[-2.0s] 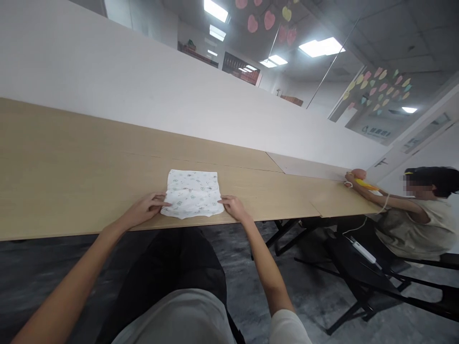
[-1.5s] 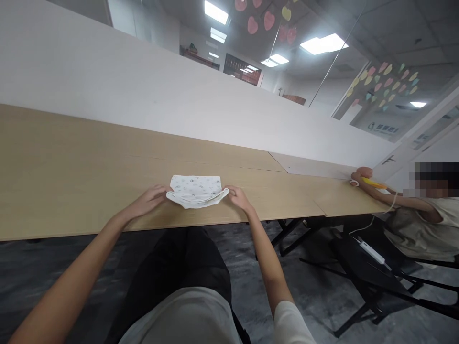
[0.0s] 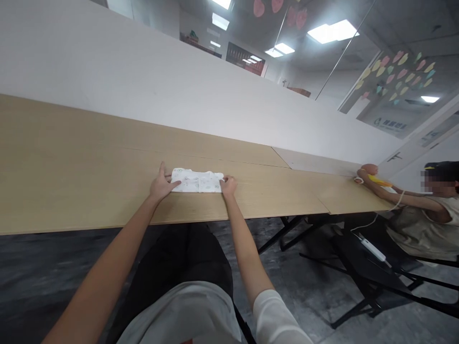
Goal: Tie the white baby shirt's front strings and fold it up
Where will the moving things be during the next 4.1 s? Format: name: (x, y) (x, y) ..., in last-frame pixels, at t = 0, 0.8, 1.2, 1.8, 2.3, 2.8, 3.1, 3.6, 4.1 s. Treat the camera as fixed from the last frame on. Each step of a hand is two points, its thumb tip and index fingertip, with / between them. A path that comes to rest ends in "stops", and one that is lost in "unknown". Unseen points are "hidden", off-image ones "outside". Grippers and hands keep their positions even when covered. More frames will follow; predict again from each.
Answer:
white patterned baby shirt: (197, 182) (197, 181) (197, 181) (197, 181) (196, 181) (195, 184) (195, 183) (194, 185) (198, 151)
left hand: (180, 181)/(162, 162) (172, 180)/(175, 177) (175, 182)/(175, 176) (175, 181)/(175, 175) (172, 182)/(176, 174) (172, 184)/(176, 174) (172, 183)/(174, 173) (173, 178)/(173, 176) (166, 124)/(159, 123)
right hand: (222, 181)/(222, 179) (223, 182)/(222, 180) (223, 182)/(222, 180) (224, 182)/(222, 180) (224, 182)/(222, 180) (222, 183)/(220, 180) (222, 183)/(220, 180) (216, 177)/(216, 176) (235, 131)/(237, 139)

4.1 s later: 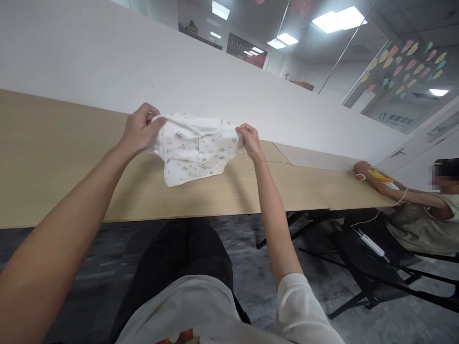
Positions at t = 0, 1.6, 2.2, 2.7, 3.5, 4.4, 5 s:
white patterned baby shirt: (198, 147) (194, 190) stops
left hand: (164, 120)/(158, 118) (172, 167)/(175, 166) (194, 174)/(195, 173) (194, 174)/(197, 174) (194, 174)/(198, 171) (196, 182)/(197, 182) (194, 181)/(195, 183)
right hand: (235, 126)/(237, 135) (225, 166)/(222, 167) (200, 173)/(198, 173) (199, 173)/(198, 175) (200, 173)/(197, 176) (203, 174)/(201, 172) (201, 183)/(198, 184)

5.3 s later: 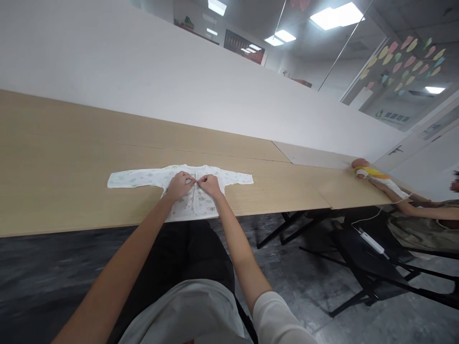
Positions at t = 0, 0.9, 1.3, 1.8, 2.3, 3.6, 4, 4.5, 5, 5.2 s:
left hand: (194, 180)/(194, 181) (191, 183)/(196, 182) (194, 189)/(195, 190) (195, 194)/(194, 197) (195, 193)/(195, 196) (191, 182)/(198, 181) (191, 176)/(198, 170) (195, 176)/(197, 171) stops
right hand: (199, 183)/(197, 185) (199, 183)/(197, 178) (202, 188)/(200, 187) (200, 195)/(198, 196) (200, 195)/(198, 196) (204, 179)/(202, 177) (193, 173)/(195, 173) (203, 174)/(201, 170) (208, 170)/(206, 166) (202, 174)/(199, 170)

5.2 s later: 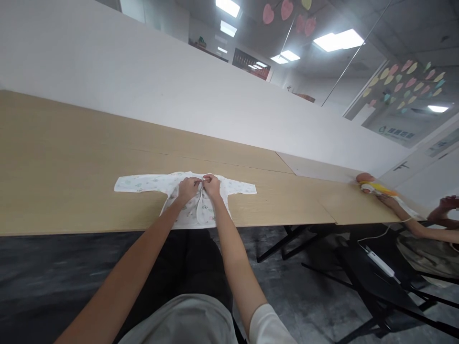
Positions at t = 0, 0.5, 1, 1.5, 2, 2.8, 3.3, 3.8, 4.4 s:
left hand: (198, 182)/(202, 181) (197, 182)/(201, 179) (197, 181)/(200, 179) (197, 181)/(200, 179) (197, 182)/(199, 178) (194, 183)/(198, 183) (192, 188)/(196, 189) unknown
right hand: (206, 181)/(203, 177) (205, 183)/(201, 178) (205, 182)/(200, 178) (204, 183)/(201, 179) (203, 184)/(203, 180) (205, 184)/(199, 183) (195, 186)/(200, 186) (205, 189)/(205, 181) (206, 188)/(204, 179)

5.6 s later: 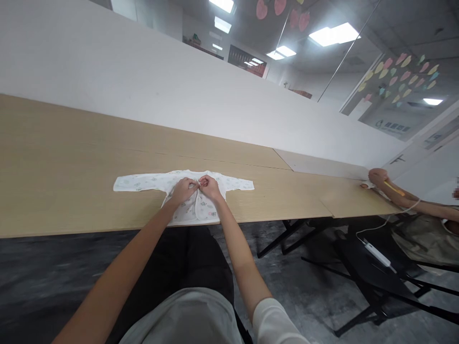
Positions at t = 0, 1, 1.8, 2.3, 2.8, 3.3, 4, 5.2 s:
left hand: (198, 185)/(198, 186) (194, 188)/(196, 187) (193, 189)/(197, 185) (199, 197)/(200, 199) (198, 197)/(199, 197) (198, 195)/(199, 196) (196, 198)/(196, 199) (191, 190)/(190, 187)
right hand: (201, 188)/(199, 182) (203, 190)/(197, 189) (196, 192)/(198, 193) (203, 197)/(201, 199) (204, 198)/(199, 194) (203, 198)/(197, 193) (203, 199)/(199, 194) (202, 196)/(202, 196)

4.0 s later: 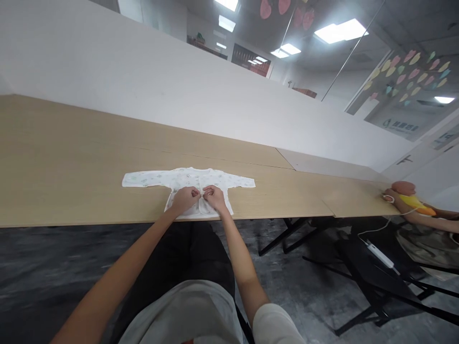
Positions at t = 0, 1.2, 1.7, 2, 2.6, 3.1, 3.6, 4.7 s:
white patterned baby shirt: (199, 193) (199, 194) (198, 195) (199, 170) (193, 183) stops
left hand: (198, 195)/(199, 196) (194, 187)/(193, 184) (173, 178)/(168, 174) (167, 146)/(161, 144) (145, 187)/(148, 187) (134, 190)/(141, 183) (135, 188)/(135, 181) (137, 186)/(130, 181)
right hand: (205, 196)/(201, 191) (204, 193)/(204, 193) (222, 180)/(224, 179) (235, 155)/(237, 159) (232, 187)/(230, 185) (253, 187)/(248, 183) (258, 190)/(256, 189) (196, 181)/(199, 182)

